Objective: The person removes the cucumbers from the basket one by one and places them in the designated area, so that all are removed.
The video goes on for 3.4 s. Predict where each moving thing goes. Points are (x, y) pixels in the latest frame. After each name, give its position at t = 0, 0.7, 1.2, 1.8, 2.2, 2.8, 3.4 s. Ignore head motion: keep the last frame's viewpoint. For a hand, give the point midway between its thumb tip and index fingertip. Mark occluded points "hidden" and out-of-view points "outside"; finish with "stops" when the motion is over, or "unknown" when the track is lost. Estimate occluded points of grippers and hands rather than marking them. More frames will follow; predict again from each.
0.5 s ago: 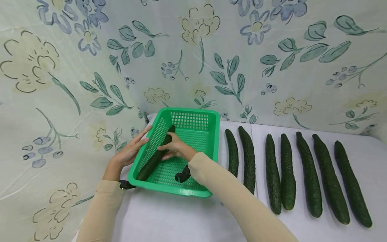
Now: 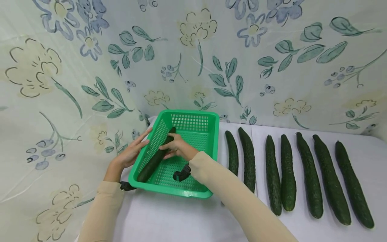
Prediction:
long dark green cucumber: (158, 157) (163, 147) (177, 148) (196, 154) (214, 156) (248, 158) (276, 163)
right hand: (166, 141) (170, 128) (182, 127) (199, 130) (217, 131) (249, 134) (279, 139)

